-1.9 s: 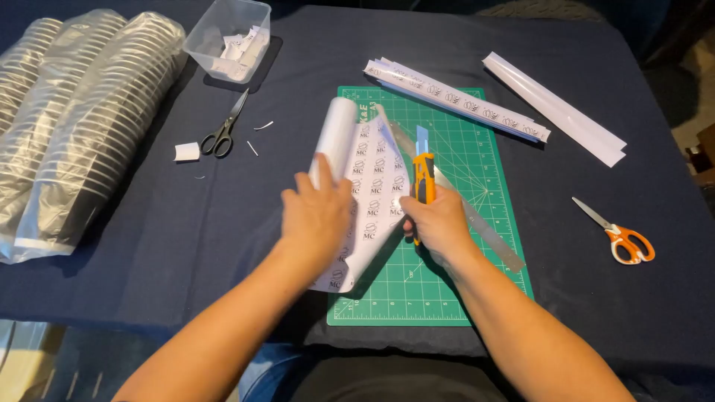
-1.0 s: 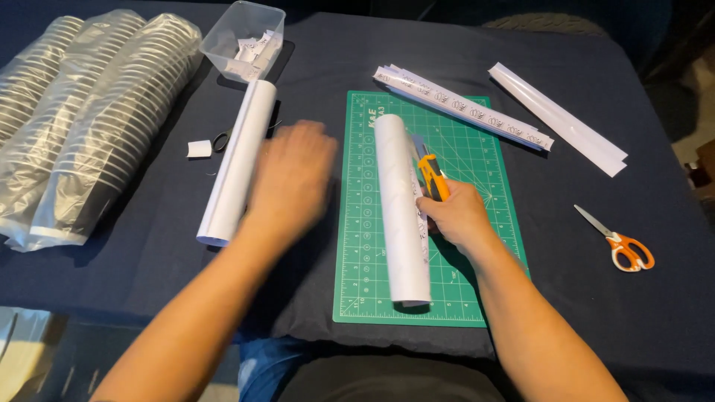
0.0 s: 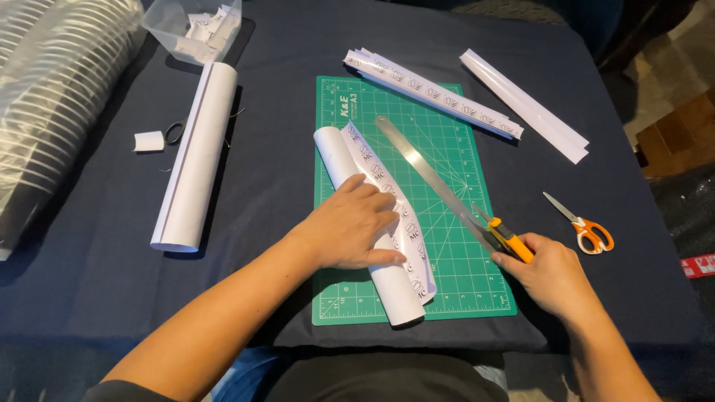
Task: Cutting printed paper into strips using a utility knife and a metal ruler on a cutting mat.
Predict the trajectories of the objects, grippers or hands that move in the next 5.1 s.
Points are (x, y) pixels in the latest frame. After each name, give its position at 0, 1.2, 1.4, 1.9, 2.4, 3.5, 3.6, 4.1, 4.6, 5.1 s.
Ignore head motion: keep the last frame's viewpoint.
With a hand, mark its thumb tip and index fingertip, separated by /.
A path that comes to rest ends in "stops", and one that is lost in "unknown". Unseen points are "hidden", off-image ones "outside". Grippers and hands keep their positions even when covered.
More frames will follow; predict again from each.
yellow utility knife: (511, 241) (462, 247) (458, 248) (473, 240) (439, 256) (438, 288) (440, 290) (438, 289) (438, 288) (439, 296)
metal ruler: (440, 185) (386, 193) (375, 206) (406, 191) (387, 209) (397, 207) (397, 207) (397, 206) (399, 206) (403, 211)
curled printed paper sheet: (374, 223) (367, 227) (355, 227) (384, 206) (366, 216) (369, 224) stops
left hand: (405, 262)/(385, 227) (377, 279)/(380, 219) (339, 237)/(347, 210) (361, 191)/(371, 186) (382, 184)/(353, 156) (386, 198)/(354, 163) (387, 199)/(357, 161) (389, 199)/(353, 148) stops
right hand: (495, 256)/(514, 267) (432, 258)/(426, 253) (429, 266)/(427, 261) (453, 259)/(460, 266) (445, 276)/(443, 264) (449, 301)/(443, 278) (452, 303)/(445, 282) (450, 299)/(446, 279) (451, 300)/(446, 277) (452, 306)/(455, 290)

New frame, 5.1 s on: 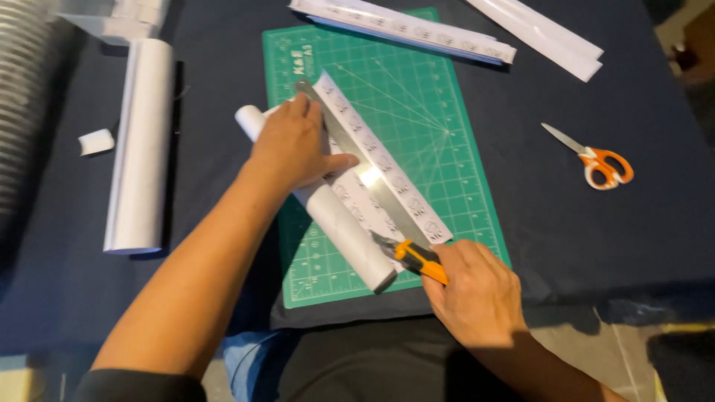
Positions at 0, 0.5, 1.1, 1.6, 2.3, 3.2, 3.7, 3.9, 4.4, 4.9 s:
yellow utility knife: (420, 260) (422, 268) (420, 268) (421, 268) (421, 268) (423, 265) (423, 265) (422, 265) (422, 264) (479, 222)
left hand: (358, 161)/(317, 106) (360, 164)/(318, 116) (356, 164)/(318, 116) (358, 164)/(318, 112) (357, 163)/(318, 113) (360, 163)/(317, 103) (359, 163)/(317, 103) (358, 163)/(317, 104) (359, 164)/(315, 112) (375, 183)/(319, 103)
right hand: (435, 269)/(436, 252) (435, 273)/(440, 260) (438, 274)/(440, 261) (437, 274)/(439, 257) (433, 278)/(437, 258) (427, 275)/(436, 255) (425, 274)/(435, 256) (426, 275)/(436, 255) (427, 273)/(436, 258) (461, 245)/(490, 259)

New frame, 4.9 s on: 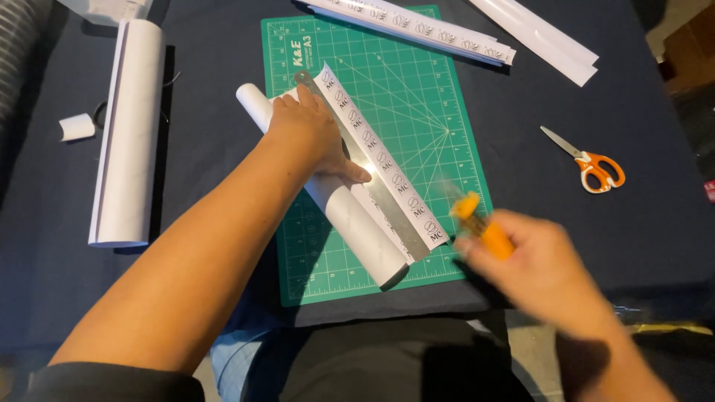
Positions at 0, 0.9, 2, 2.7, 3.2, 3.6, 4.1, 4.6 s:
yellow utility knife: (480, 223) (331, 100) (338, 118) (406, 214) (450, 273) (490, 302) (451, 191) (421, 239)
curled printed paper sheet: (341, 181) (343, 184) (339, 185) (341, 179) (340, 178) (332, 183) (334, 187) (325, 189)
printed paper strip: hidden hidden hidden hidden hidden (382, 159) (383, 155) (467, 112)
left hand: (374, 181)/(318, 97) (351, 177)/(318, 99) (342, 164)/(317, 100) (376, 186)/(327, 120) (378, 184)/(329, 121) (376, 184)/(325, 122) (376, 181)/(318, 100) (342, 144)/(311, 130)
right hand: (462, 246)/(491, 261) (345, 118)/(328, 83) (355, 140)/(341, 114) (429, 246)/(404, 197) (476, 319)/(448, 257) (521, 346)/(490, 285) (446, 218)/(453, 200) (422, 252)/(411, 220)

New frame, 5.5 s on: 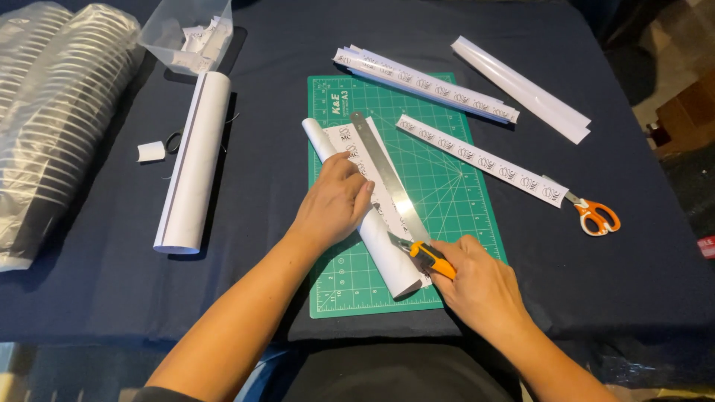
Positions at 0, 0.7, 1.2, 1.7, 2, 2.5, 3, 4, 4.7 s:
yellow utility knife: (431, 259) (427, 271) (423, 278) (421, 292) (419, 295) (423, 303) (423, 309) stops
metal ruler: (391, 184) (378, 196) (367, 197) (364, 206) (362, 206) (364, 209) stops
curled printed paper sheet: (366, 208) (355, 219) (341, 217) (343, 221) stops
left hand: (370, 185)/(364, 194) (353, 226)/(338, 227) (327, 189)/(306, 180) (355, 191)/(320, 149) (352, 188)/(318, 158) (353, 193)/(318, 143) (356, 202)/(320, 144) stops
right hand: (432, 271)/(430, 245) (418, 282)/(418, 254) (424, 289)/(418, 253) (424, 302)/(413, 262) (424, 305)/(411, 264) (429, 312)/(425, 285) (431, 317)/(429, 293) (428, 307)/(433, 296) (428, 309)/(435, 297)

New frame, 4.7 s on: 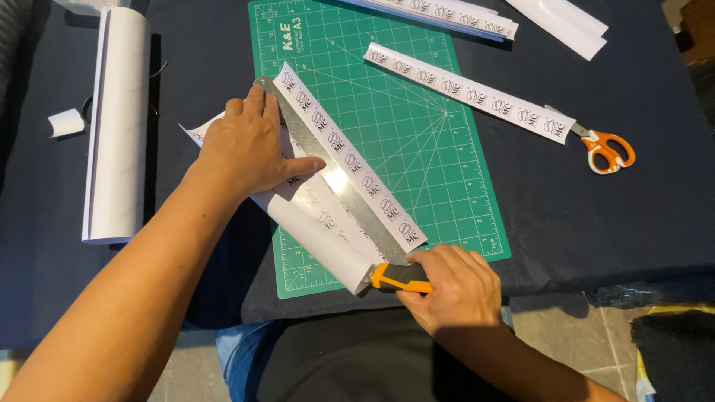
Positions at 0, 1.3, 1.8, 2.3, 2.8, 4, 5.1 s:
yellow utility knife: (402, 278) (279, 96) (280, 103) (281, 110) (311, 148) (428, 278) (522, 142)
curled printed paper sheet: (308, 185) (314, 195) (314, 194) (311, 195) (309, 192) (303, 191) (293, 205)
printed paper strip: hidden hidden hidden hidden hidden (349, 159) (430, 99)
left hand: (324, 165)/(269, 99) (324, 188)/(270, 105) (309, 184)/(272, 104) (308, 187)/(269, 102) (323, 185)/(269, 106) (342, 184)/(277, 106) (299, 158)/(264, 153)
right hand: (408, 275)/(414, 262) (294, 120)/(275, 87) (295, 120)/(278, 91) (296, 119)/(279, 95) (323, 160)/(305, 131) (458, 320)/(422, 259) (503, 170)/(518, 164)

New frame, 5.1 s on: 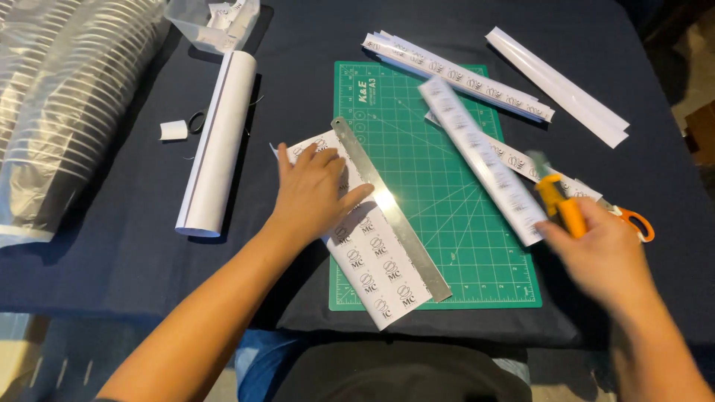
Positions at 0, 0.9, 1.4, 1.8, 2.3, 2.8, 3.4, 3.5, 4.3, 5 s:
yellow utility knife: (561, 205) (449, 252) (430, 271) (432, 271) (431, 272) (431, 274) (430, 274) (431, 274) (441, 285) (442, 293)
metal ruler: (390, 208) (413, 177) (401, 187) (397, 189) (401, 185) (402, 185) (402, 186) (403, 186) (406, 193) (406, 196)
curled printed paper sheet: (355, 229) (390, 199) (389, 197) (381, 194) stops
printed paper strip: (483, 159) (501, 155) stops
left hand: (370, 189)/(337, 181) (336, 179)/(343, 147) (365, 184)/(365, 166) (385, 169)/(355, 122) (391, 168)/(363, 123) (391, 164)/(369, 116) stops
right hand: (543, 227)/(555, 224) (453, 267)/(454, 236) (439, 285)/(438, 249) (443, 282)/(440, 248) (440, 286)/(441, 248) (439, 286)/(440, 248) (439, 286)/(439, 248) (440, 286)/(441, 249) (452, 293)/(455, 276) (445, 300)/(454, 284)

